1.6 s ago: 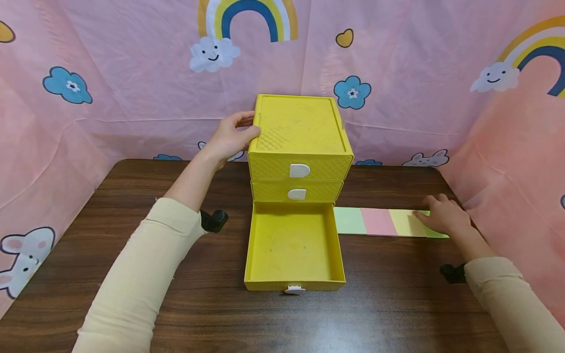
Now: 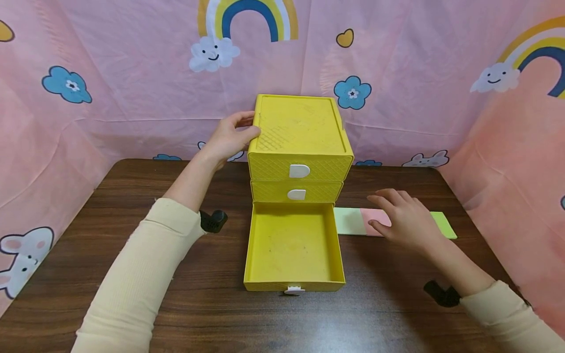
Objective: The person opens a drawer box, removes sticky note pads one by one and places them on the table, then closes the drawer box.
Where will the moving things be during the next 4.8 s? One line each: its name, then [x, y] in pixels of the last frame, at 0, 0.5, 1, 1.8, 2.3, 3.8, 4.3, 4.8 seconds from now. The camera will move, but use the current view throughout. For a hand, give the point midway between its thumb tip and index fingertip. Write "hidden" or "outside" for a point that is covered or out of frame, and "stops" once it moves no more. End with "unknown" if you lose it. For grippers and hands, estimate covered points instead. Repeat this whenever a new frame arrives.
right hand: [361, 211] [340, 221] [322, 241] [295, 281] [283, 295] [284, 292] stops

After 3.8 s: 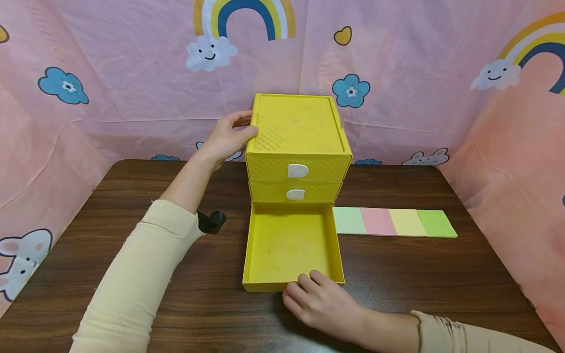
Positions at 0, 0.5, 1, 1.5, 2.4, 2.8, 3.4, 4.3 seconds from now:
yellow plastic drawer with white handle: [293, 247] [293, 247] [294, 247] [294, 244] [293, 236] [294, 233] [293, 226] [293, 218]
right hand: [283, 294] [281, 293] [282, 291] [284, 285] [286, 268] [287, 261] [287, 244] [285, 227]

